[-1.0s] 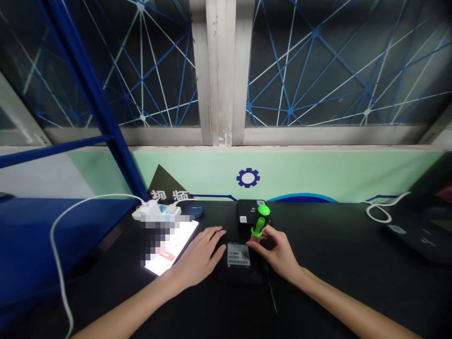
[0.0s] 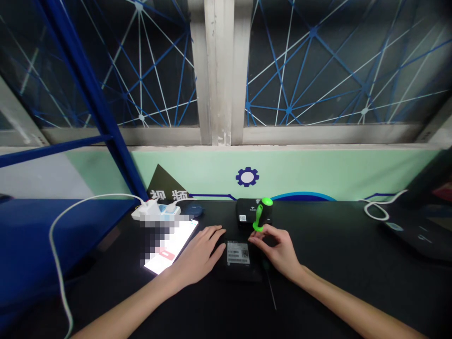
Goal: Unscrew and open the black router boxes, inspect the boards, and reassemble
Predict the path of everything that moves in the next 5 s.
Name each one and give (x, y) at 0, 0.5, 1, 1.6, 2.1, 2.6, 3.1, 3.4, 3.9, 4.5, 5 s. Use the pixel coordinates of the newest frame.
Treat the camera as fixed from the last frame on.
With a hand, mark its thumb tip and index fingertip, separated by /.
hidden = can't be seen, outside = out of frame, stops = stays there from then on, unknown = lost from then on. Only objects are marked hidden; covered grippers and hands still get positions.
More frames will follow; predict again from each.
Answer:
lime green and black screwdriver: (262, 218) (262, 219) (263, 217) (259, 220) (256, 217) (262, 216) (290, 223) (290, 239) (292, 252) (285, 252) (276, 251)
right hand: (250, 238)/(254, 242) (248, 238)/(248, 240) (250, 237)/(252, 241) (249, 239)/(250, 240) (252, 237)/(250, 239) (255, 235)/(251, 239) (263, 228)/(257, 229) (264, 229)/(259, 240) (267, 230)/(256, 244) (259, 233)/(256, 243) (250, 241)/(253, 248)

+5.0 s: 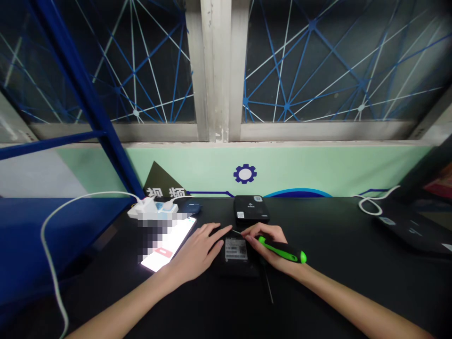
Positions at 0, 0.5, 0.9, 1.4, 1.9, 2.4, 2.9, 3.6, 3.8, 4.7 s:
black router box with barcode label: (237, 253) (236, 253) (233, 264) (231, 261) stops
lime green and black screwdriver: (274, 247) (279, 243) (281, 237) (285, 234) (260, 211) (247, 208) (251, 214) stops
left hand: (222, 241)/(231, 226) (227, 246)/(222, 225) (223, 249)/(221, 243) (220, 239)/(216, 239) (219, 240)/(205, 252) stops
right hand: (248, 238)/(251, 244) (255, 229)/(253, 240) (258, 227)/(255, 241) (261, 223)/(262, 244) (240, 215)/(247, 231) (231, 216)/(242, 231) (238, 234)/(245, 235) (243, 231)/(236, 235) (238, 234)/(243, 235) (239, 234)/(245, 235)

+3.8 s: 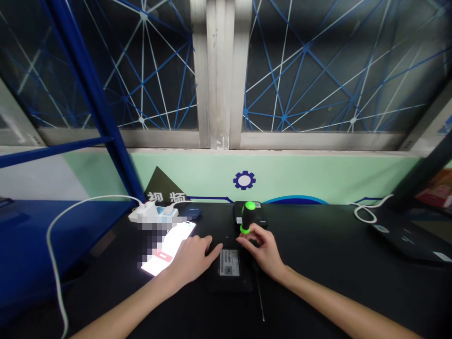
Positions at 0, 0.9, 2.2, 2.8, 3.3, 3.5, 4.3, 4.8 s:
lime green and black screwdriver: (247, 220) (249, 219) (252, 219) (249, 217) (265, 215) (268, 219) (273, 245) (271, 233)
left hand: (220, 243)/(206, 256) (220, 243)/(205, 255) (220, 244)/(205, 256) (220, 244)/(205, 256) (220, 243)/(208, 251) (220, 244)/(213, 243) (221, 246)/(216, 244) (226, 258)/(200, 256)
right hand: (238, 239)/(242, 239) (238, 239)/(245, 240) (240, 238)/(241, 242) (243, 237)/(241, 241) (252, 230)/(247, 230) (252, 230)/(247, 233) (247, 237)/(244, 248) (251, 226)/(246, 237)

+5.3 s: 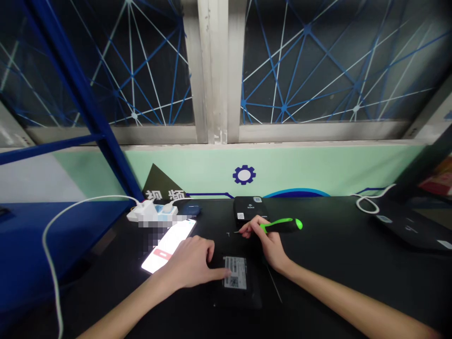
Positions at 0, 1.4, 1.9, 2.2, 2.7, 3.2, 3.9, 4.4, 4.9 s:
black router box with barcode label: (235, 277) (233, 266) stops
lime green and black screwdriver: (273, 227) (251, 213) (251, 214) (248, 216) (250, 215) (249, 213) (247, 217) (251, 216) (257, 217)
left hand: (229, 271)/(207, 262) (220, 241)/(214, 242) (221, 240)/(208, 254) stops
right hand: (252, 221)/(249, 233) (231, 236)/(239, 241) (239, 240)/(243, 244) (239, 238)/(243, 246) (241, 238)/(241, 246) (242, 237)/(244, 241) (239, 239)/(244, 241) (243, 237)/(241, 242) (241, 238)/(247, 242)

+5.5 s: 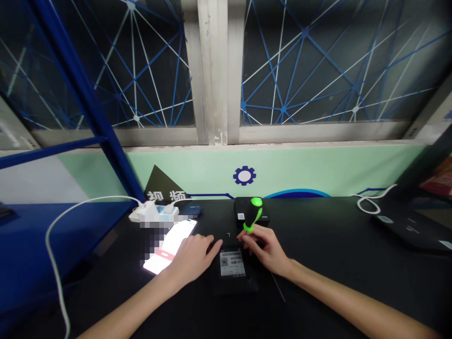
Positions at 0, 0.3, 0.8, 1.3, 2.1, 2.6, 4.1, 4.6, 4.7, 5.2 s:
black router box with barcode label: (233, 266) (233, 266) (233, 266) (233, 266) (233, 266) (232, 263) (233, 277) (231, 268) (235, 270) (236, 267)
lime green and black screwdriver: (252, 218) (252, 218) (253, 217) (255, 217) (285, 253) (274, 249) (299, 211) (286, 226) (288, 229) (286, 236)
left hand: (220, 239)/(209, 253) (220, 239)/(210, 253) (220, 239)/(209, 254) (221, 240)/(209, 254) (225, 249)/(219, 244) (226, 244)/(222, 229) (230, 259)/(224, 251) (224, 257)/(209, 257) (225, 253)/(220, 249) (227, 253)/(224, 241)
right hand: (243, 238)/(240, 241) (242, 238)/(244, 242) (243, 238)/(246, 239) (247, 236)/(241, 237) (261, 231)/(252, 246) (250, 234)/(250, 247) (289, 195)/(287, 203) (279, 216)/(282, 206) (280, 219)/(283, 209) (277, 227)/(281, 223)

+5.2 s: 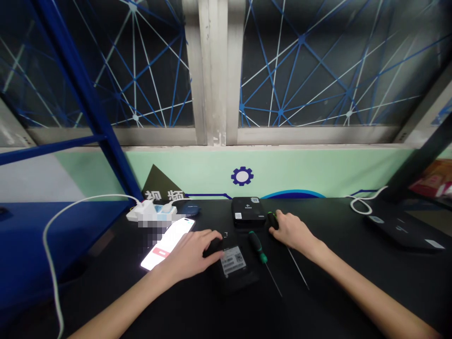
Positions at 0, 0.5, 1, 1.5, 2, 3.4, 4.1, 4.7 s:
lime green and black screwdriver: (281, 235) (279, 238) (283, 251) stops
dark green and black screwdriver: (263, 257) (263, 257) (263, 257) (261, 261) (262, 228) (262, 216) (253, 213) (250, 211)
left hand: (224, 251)/(221, 240) (223, 249)/(218, 245) (223, 246)/(221, 239) (226, 254)/(224, 239) (226, 253)/(225, 239) (233, 283)/(234, 238) (230, 301)/(232, 239) (229, 299)/(233, 239)
right hand: (273, 227)/(277, 222) (267, 223)/(276, 218) (261, 226)/(272, 234) (252, 244)/(265, 251) (262, 212)/(269, 225) (258, 214)/(266, 211) (247, 207)/(258, 204) (247, 214)/(249, 209)

